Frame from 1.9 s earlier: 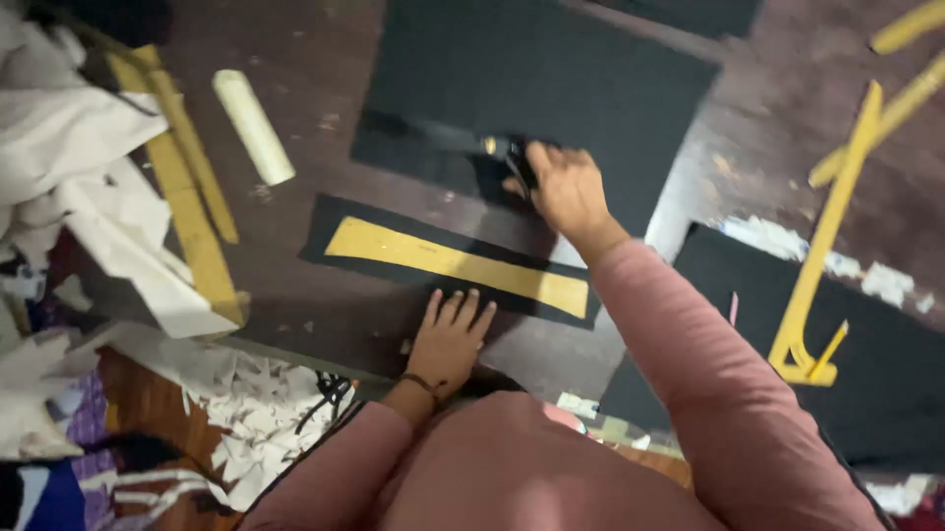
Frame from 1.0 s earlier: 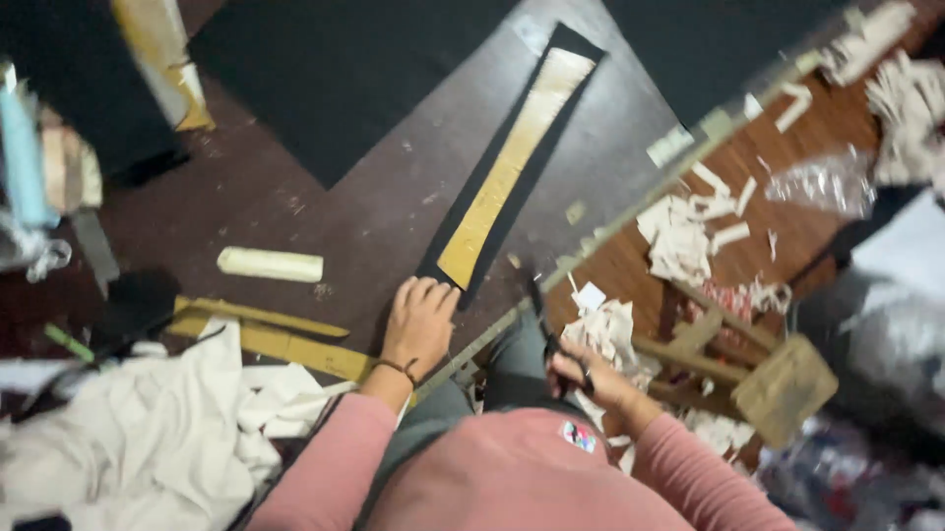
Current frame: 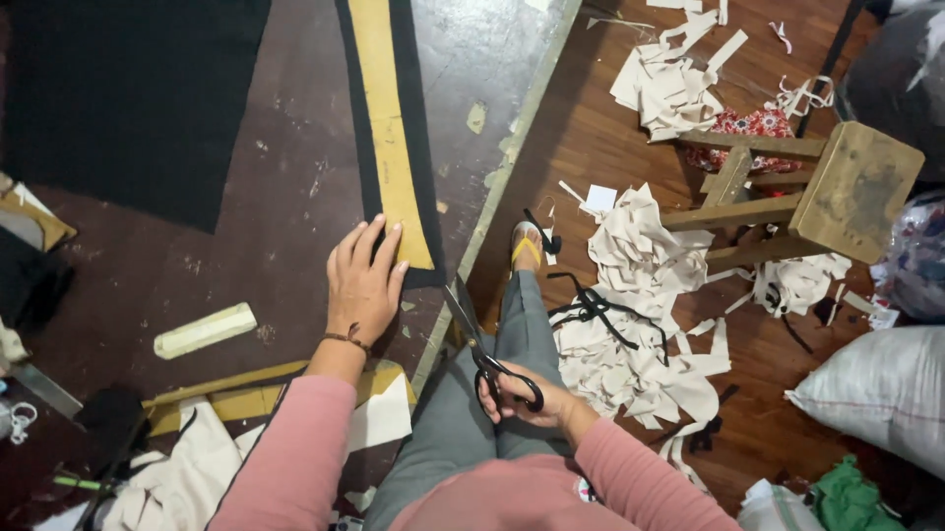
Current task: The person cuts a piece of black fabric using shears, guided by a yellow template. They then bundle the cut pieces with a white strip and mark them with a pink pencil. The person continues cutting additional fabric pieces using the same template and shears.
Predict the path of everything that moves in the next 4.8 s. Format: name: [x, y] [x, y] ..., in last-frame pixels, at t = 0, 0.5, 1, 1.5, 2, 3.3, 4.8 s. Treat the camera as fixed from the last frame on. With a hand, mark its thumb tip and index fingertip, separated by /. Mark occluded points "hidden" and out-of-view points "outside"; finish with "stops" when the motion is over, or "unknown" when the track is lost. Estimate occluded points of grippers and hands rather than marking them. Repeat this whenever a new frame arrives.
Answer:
black-handled shears: [478, 350] [455, 330] [448, 319] [442, 297] [436, 270] [429, 193] outside
yellow collar template: [388, 133] [386, 131] [385, 127] [387, 121] [385, 115] [382, 112] [383, 121]
narrow black fabric strip: [394, 136] [390, 134] [391, 130] [395, 125] [396, 120] [400, 136] [406, 159]
left hand: [404, 262]/[398, 228] [428, 272]/[415, 220] [425, 270]/[411, 218] [422, 269]/[408, 216] [418, 264]/[405, 213] [399, 127]/[384, 80] [396, 121]/[380, 70]
right hand: [498, 374]/[482, 391] [477, 356]/[451, 383] [462, 346]/[443, 369] [457, 322]/[437, 344] [446, 288]/[433, 316] [444, 214]/[432, 249] outside/[395, 44]

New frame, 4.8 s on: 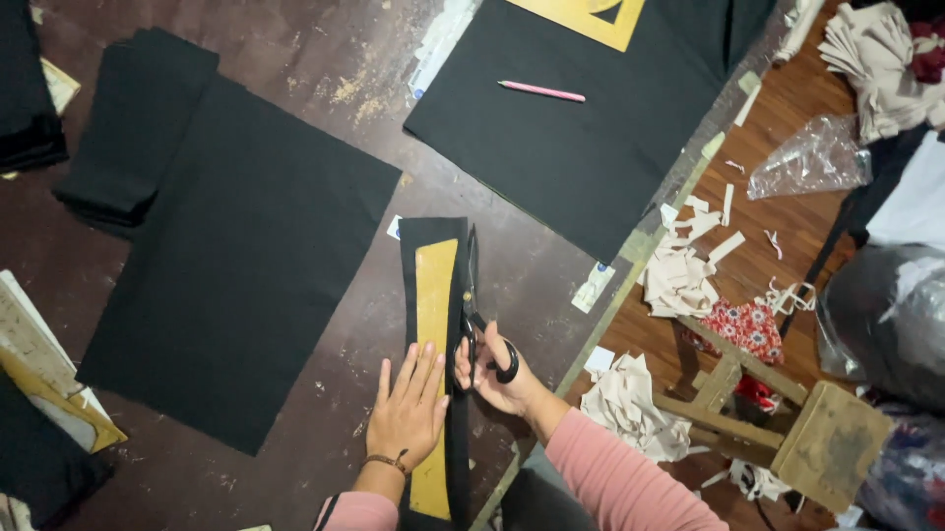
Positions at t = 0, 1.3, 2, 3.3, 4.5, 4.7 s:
black-handled shears: [470, 302] [516, 230] stops
yellow collar template: [433, 369] [332, 454] [322, 488] [331, 367] stops
narrow black fabric strip: [440, 369] [420, 390] [422, 258] [138, 118] [152, 126] [139, 128]
stack of black fabric pieces: hidden [55, 130] [55, 130] [26, 54] outside outside
left hand: [448, 398]/[443, 354] outside/[323, 523] [351, 443]/[340, 424] [103, 195]/[96, 235] [134, 211]/[147, 235] [123, 209]/[138, 234]
right hand: [492, 325]/[465, 360] [425, 523]/[426, 516] [444, 335]/[442, 334] [39, 151]/outside unknown

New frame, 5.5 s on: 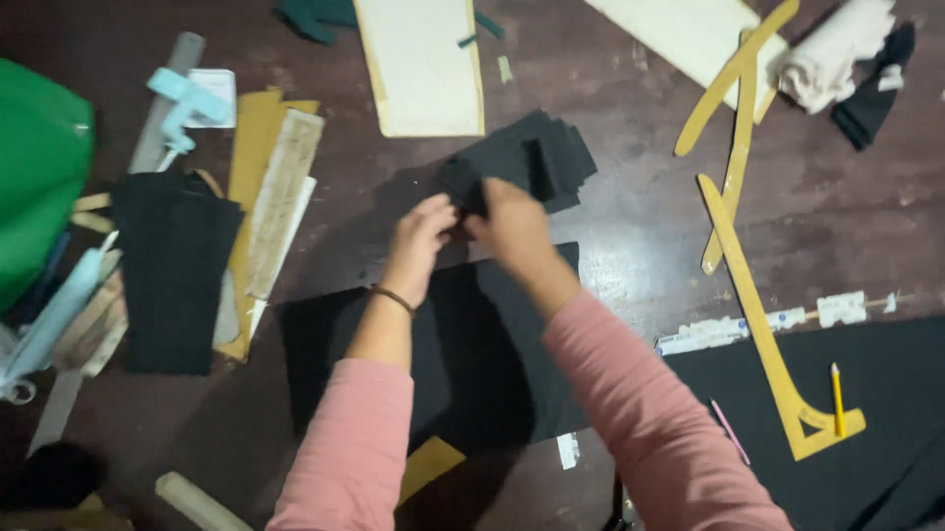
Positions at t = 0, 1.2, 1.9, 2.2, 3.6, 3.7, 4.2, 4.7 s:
stack of black fabric pieces: [514, 170] outside outside outside stops
left hand: [452, 212]/[449, 195] outside outside outside outside outside outside unknown
right hand: [472, 222]/[488, 198] [560, 530]/[559, 479] outside outside outside outside outside outside

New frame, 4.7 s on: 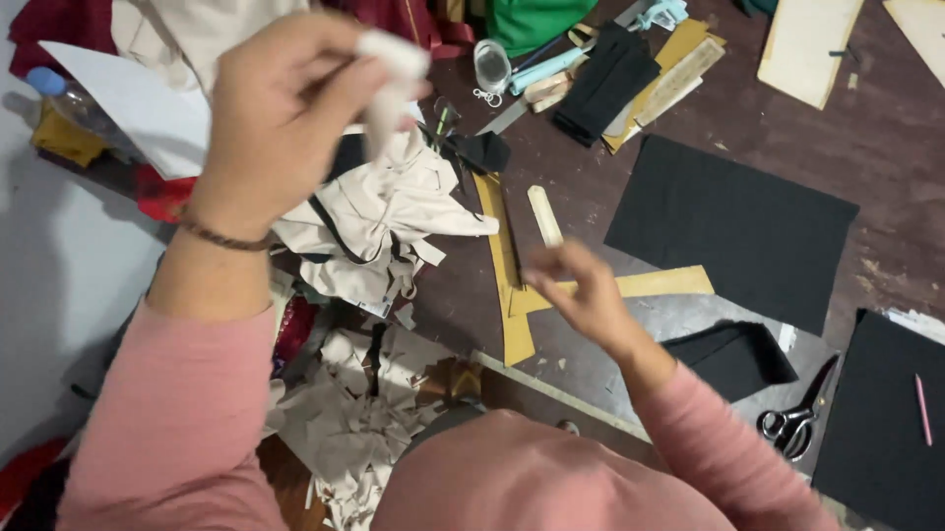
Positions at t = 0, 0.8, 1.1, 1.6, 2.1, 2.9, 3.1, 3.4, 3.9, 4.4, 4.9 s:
black-handled shears: [803, 413] [803, 413] [803, 413] [796, 408] [787, 433] [802, 427] [831, 419] [836, 432] stops
stack of black fabric pieces: [723, 363] [723, 363] [723, 363] [723, 363] [723, 363] [723, 363] [723, 363] [723, 363] [723, 363] [719, 371] [778, 384]
white fabric strip: [390, 81] [677, 191] [665, 204] [764, 287] [841, 310] [728, 391] [753, 424] [815, 475] [712, 353] [712, 348] [779, 384]
left hand: [386, 66]/[388, 64] [756, 97]/[773, 58] [631, 86]/[642, 66] [720, 235]/[724, 223] [814, 224]/[827, 212] [693, 373]/[685, 348] [734, 417]/[730, 406] [779, 460]/[782, 465] [672, 309]/[675, 298] [704, 337]/[678, 341] [757, 350]/[763, 350]
right hand: [526, 280]/[528, 266] [545, 299]/[522, 298] [644, 401]/[657, 433] [778, 421]/[798, 436] [785, 462]/[788, 437] [801, 459]/[824, 458] [816, 463]/[841, 460] [784, 478]/[769, 461] [726, 399]/[726, 404] [720, 385]/[722, 396] [749, 400]/[750, 411]

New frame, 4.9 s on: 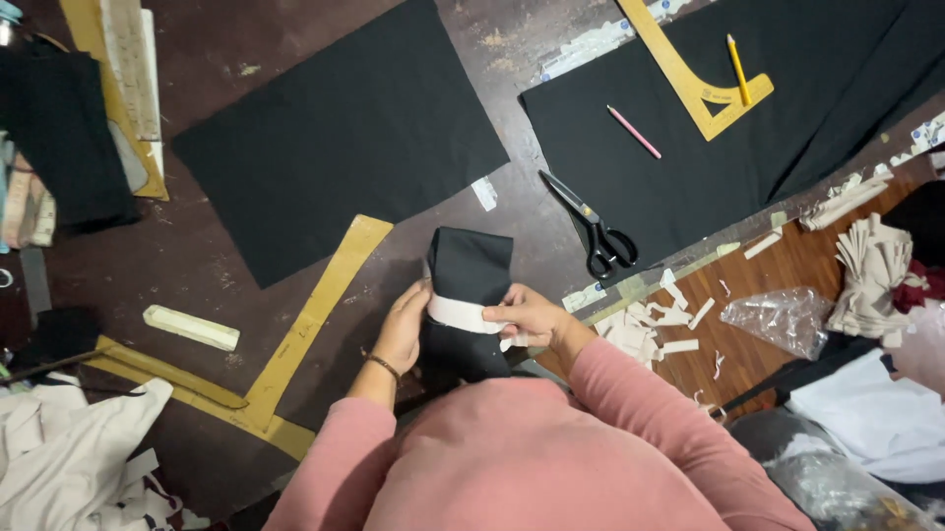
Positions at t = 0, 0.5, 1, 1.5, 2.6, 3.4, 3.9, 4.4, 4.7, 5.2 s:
stack of black fabric pieces: [468, 307] [395, 433] [379, 517] [396, 369] [428, 338] stops
white fabric strip: [464, 314] [419, 392] [416, 477] [404, 369] [421, 356] [431, 351] [426, 355] stops
left hand: [437, 284]/[448, 269] [419, 387]/[428, 383] [397, 440]/[411, 433] [393, 370]/[393, 361] [407, 361]/[406, 364] [429, 355]/[424, 352] [420, 364]/[417, 360] [406, 360]/[409, 356] [413, 361]/[413, 356] [408, 361]/[405, 358]
right hand: [480, 315]/[491, 321] [435, 463]/[443, 471] [405, 506]/[408, 488] [399, 367]/[404, 361] [423, 358]/[424, 350] [426, 367]/[424, 357] [443, 362]/[445, 347] [460, 360]/[457, 347] [456, 350]/[460, 345] [457, 372]/[454, 352]

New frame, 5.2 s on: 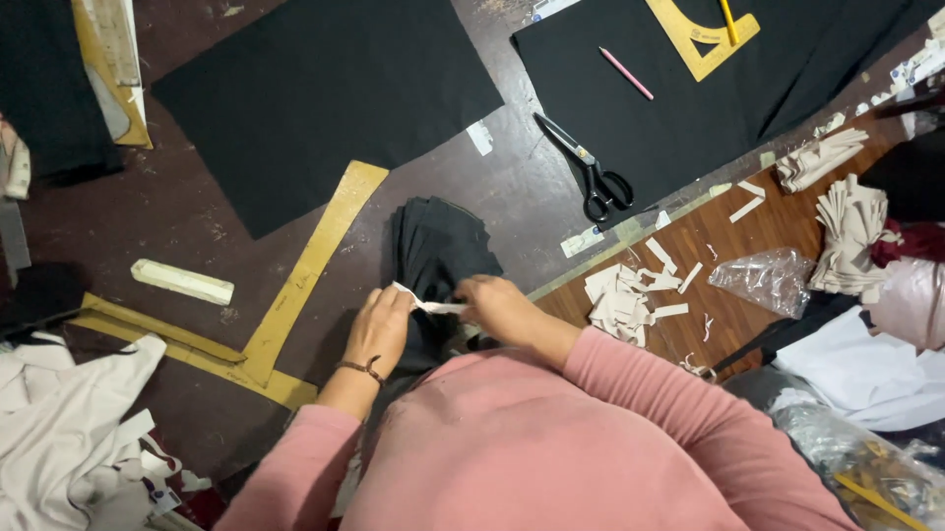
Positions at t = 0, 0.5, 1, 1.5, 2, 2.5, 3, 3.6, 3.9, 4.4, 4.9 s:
stack of black fabric pieces: [436, 288] [442, 282] [447, 287] [447, 274] [468, 279] [476, 272] [475, 271] [474, 263] stops
white fabric strip: [430, 305] [434, 295] [462, 296] [456, 277] [484, 287] [499, 286] [461, 269] [465, 248] [447, 262] [449, 279] [464, 278]
left hand: [412, 308]/[409, 305] [414, 298]/[415, 296] [450, 308]/[446, 295] [438, 286]/[439, 287] [474, 306]/[479, 307] [484, 287]/[484, 279] [471, 286]/[466, 290] [474, 298]/[460, 287] [469, 299]/[456, 296] [471, 303]/[469, 299] [480, 308]/[471, 301]
right hand: [462, 317]/[459, 297] [454, 318]/[467, 313] [448, 279]/[451, 284] [481, 264]/[486, 273] [500, 253]/[501, 255] [531, 301]/[536, 302] [474, 294]/[470, 262] [479, 282]/[477, 278] [475, 294]/[472, 288] [465, 283]/[472, 289] [477, 276]/[477, 270]

